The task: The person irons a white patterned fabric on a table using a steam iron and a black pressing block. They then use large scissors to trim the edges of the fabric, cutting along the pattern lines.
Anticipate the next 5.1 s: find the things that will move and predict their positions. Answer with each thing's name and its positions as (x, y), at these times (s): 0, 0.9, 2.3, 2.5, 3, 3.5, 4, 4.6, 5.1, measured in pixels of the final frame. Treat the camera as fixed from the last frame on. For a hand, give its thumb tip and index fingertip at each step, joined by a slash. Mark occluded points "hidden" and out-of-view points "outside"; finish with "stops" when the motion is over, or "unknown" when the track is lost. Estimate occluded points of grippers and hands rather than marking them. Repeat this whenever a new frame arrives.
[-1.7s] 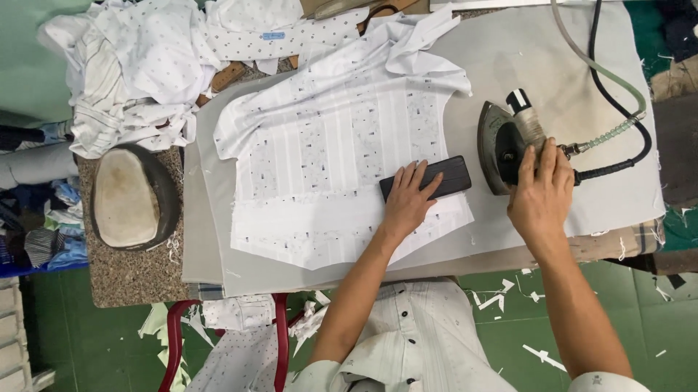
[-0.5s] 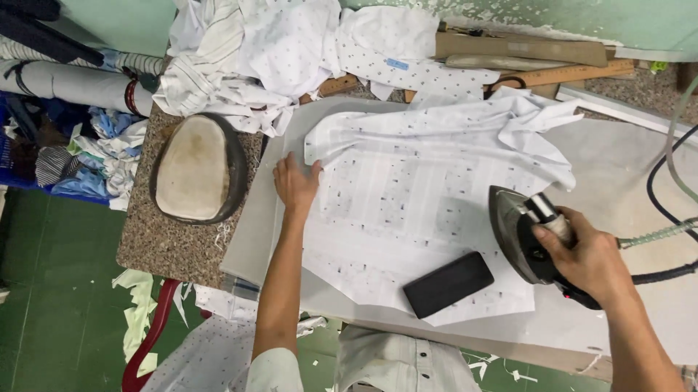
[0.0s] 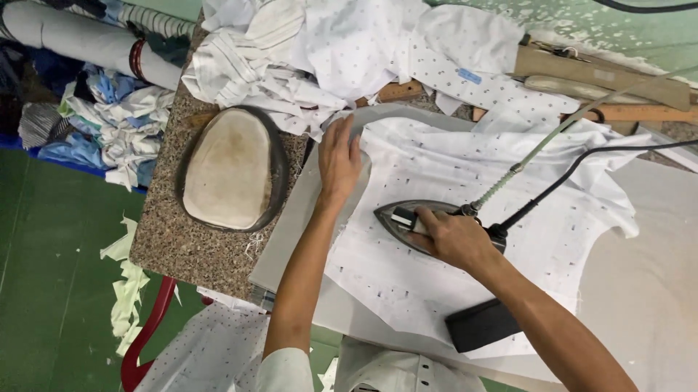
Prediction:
black steam iron: (434, 229) (494, 229) outside outside outside stops
black pressing block: (485, 323) (485, 323) (416, 248) (416, 251) (425, 249) (435, 207) (440, 193) (442, 194) (369, 216)
large tailor's scissors: (583, 115) (583, 115) (583, 115) (583, 115) (583, 115) (583, 115) (572, 123) (608, 158) (652, 262)
left hand: (356, 136)/(351, 115) (412, 217)/(397, 186) (451, 281)/(445, 254) (451, 286)/(445, 257) (445, 282)/(443, 255) (458, 232)/(454, 207) (466, 213)/(461, 188) (466, 217)/(463, 193) (392, 249)/(378, 225)
right hand: (411, 238)/(419, 212) (467, 220)/(487, 216) (695, 380)/outside (683, 374)/outside (592, 278)/(619, 266) (579, 148)/(578, 138) (588, 135)/(582, 128) (655, 172)/(652, 157) (634, 310)/(639, 290)

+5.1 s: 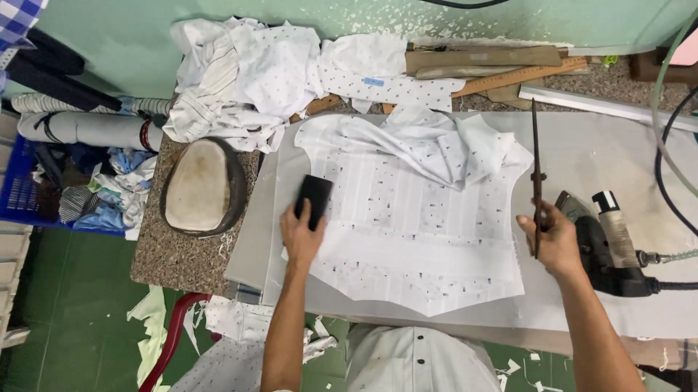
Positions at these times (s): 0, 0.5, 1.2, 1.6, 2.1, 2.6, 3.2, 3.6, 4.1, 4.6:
black pressing block: (312, 201) (259, 208) stops
large tailor's scissors: (538, 180) (478, 249) (502, 308) (620, 266) (609, 209) (478, 257) (479, 282) (481, 217) (444, 145) (481, 207)
white patterned fabric: (409, 212) (409, 212) (409, 212) (409, 212) (409, 212) (408, 211) (379, 200) (379, 198) (380, 195) (382, 191)
left hand: (324, 217)/(308, 198) (282, 205)/(269, 188) (344, 206)/(334, 183) (398, 255)/(381, 230) (365, 269)/(341, 251) (336, 193)/(324, 174) (320, 185)/(313, 164) (413, 260)/(407, 230) (448, 284)/(441, 250) (415, 197)/(416, 179)
right hand: (521, 217)/(528, 203) (466, 286)/(471, 274) (478, 339)/(484, 331) (614, 286)/(662, 276) (606, 233)/(648, 214) (464, 283)/(493, 267) (457, 304)/(488, 301) (472, 245)/(494, 231) (459, 171)/(468, 147) (465, 236)/(486, 225)

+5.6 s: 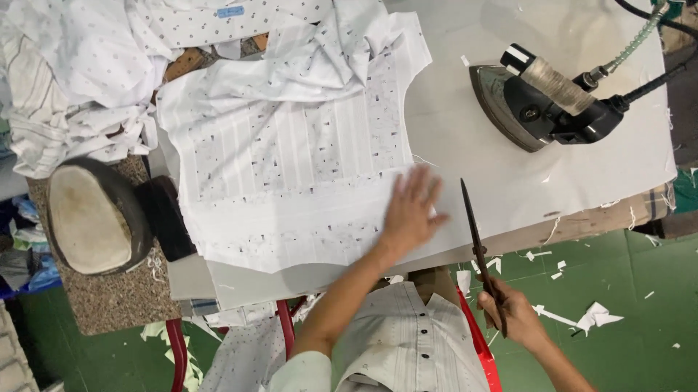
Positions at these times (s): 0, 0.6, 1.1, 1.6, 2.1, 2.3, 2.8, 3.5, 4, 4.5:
black pressing block: (167, 218) (167, 218) (167, 218) (163, 215) (78, 229) (81, 236) stops
large tailor's scissors: (479, 250) (453, 222) (398, 231) (352, 242) (293, 257) (277, 245) (310, 240) (483, 260) (482, 267) (440, 277)
left hand: (452, 214)/(441, 178) (314, 185)/(282, 165) (209, 251)/(189, 246) (183, 240)/(151, 237) (97, 255)/(64, 252) (164, 237)/(139, 225) (226, 225)/(200, 207) (341, 156)/(309, 134) (397, 196)/(391, 172) (411, 238)/(402, 214)
right hand: (480, 295)/(475, 281) (454, 266)/(451, 252) (396, 275)/(399, 257) (352, 285)/(359, 268) (305, 296)/(315, 282) (280, 282)/(297, 268) (312, 273)/(327, 272) (481, 302)/(475, 295) (491, 315)/(486, 299) (461, 315)/(444, 319)

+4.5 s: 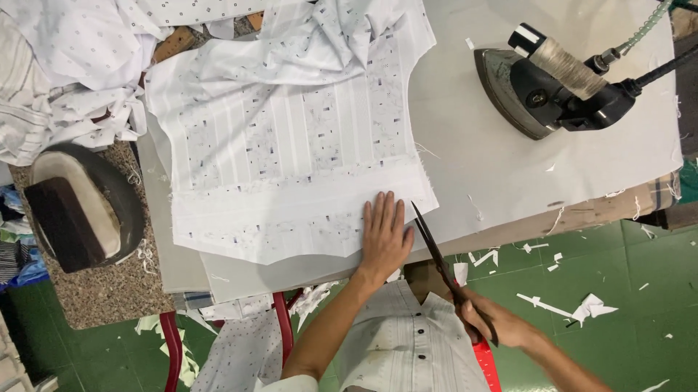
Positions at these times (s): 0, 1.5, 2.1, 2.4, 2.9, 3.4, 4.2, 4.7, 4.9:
large tailor's scissors: (442, 267) (439, 239) (433, 228) (426, 207) (425, 203) (419, 189) (455, 158) (424, 214) (372, 286)
left hand: (411, 226)/(402, 201) (416, 214)/(416, 209) (412, 215)/(414, 208) (411, 215)/(413, 209) (408, 214)/(409, 208) (406, 213)/(407, 209) (412, 218)/(410, 212) (332, 206)/(334, 194) (312, 242)/(318, 226)
right hand: (463, 306)/(446, 310) (442, 274)/(437, 274) (434, 262)/(433, 270) (423, 235)/(423, 249) (423, 230)/(423, 247) (410, 214)/(411, 236) (435, 197)/(453, 189) (409, 255)/(423, 243) (348, 325)/(361, 311)

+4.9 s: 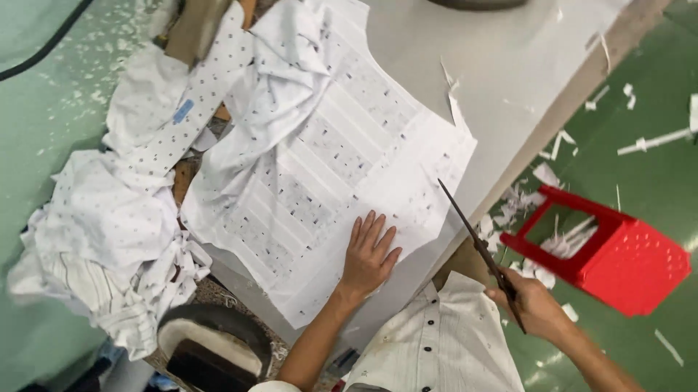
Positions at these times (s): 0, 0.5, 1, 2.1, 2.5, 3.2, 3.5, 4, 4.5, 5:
large tailor's scissors: (481, 246) (412, 322) (401, 297) (408, 271) (409, 273) (420, 253) (426, 240) (430, 226) (432, 220) (437, 206)
left hand: (400, 246)/(395, 229) (395, 276)/(391, 257) (394, 270)/(397, 264) (394, 271)/(397, 265) (394, 272)/(397, 266) (393, 272)/(396, 264) stops
right hand: (489, 295)/(490, 275) (415, 363)/(401, 355) (386, 329)/(380, 324) (391, 300)/(387, 297) (393, 301)/(385, 298) (405, 281)/(396, 283) (411, 263)/(402, 272) (417, 250)/(405, 261) (418, 243)/(407, 257) (421, 226)/(413, 244)

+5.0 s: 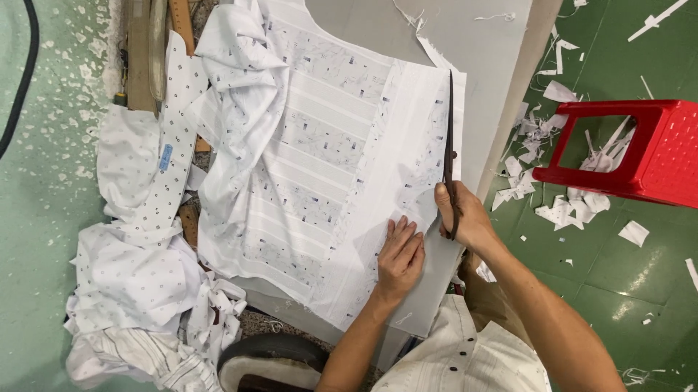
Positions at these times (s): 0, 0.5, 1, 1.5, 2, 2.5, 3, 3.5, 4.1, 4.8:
large tailor's scissors: (449, 156) (515, 103) outside outside outside outside (450, 67) (558, 151) (508, 190) (498, 190)
white patterned fabric: (327, 166) (327, 166) (327, 166) (327, 166) (327, 166) (327, 166) (327, 166) (327, 166) (336, 181) (338, 179)
pointed white fabric offcut: (458, 152) (484, 135) (496, 137) stops
left hand: (421, 239)/(423, 233) (427, 242)/(423, 236) (400, 203)/(391, 195) (442, 187)/(427, 184) (452, 226)/(432, 224) (458, 213)/(429, 223) (456, 236)/(437, 246) (478, 216)/(479, 208) (451, 210)/(465, 202) (449, 208)/(458, 201)
right hand: (438, 182)/(437, 206) (481, 147)/(491, 140) (365, 27)/outside outside outside (374, 33)/outside (535, 74)/(493, 84) (631, 156)/(618, 146) (559, 193)/(555, 200) (548, 198)/(547, 198)

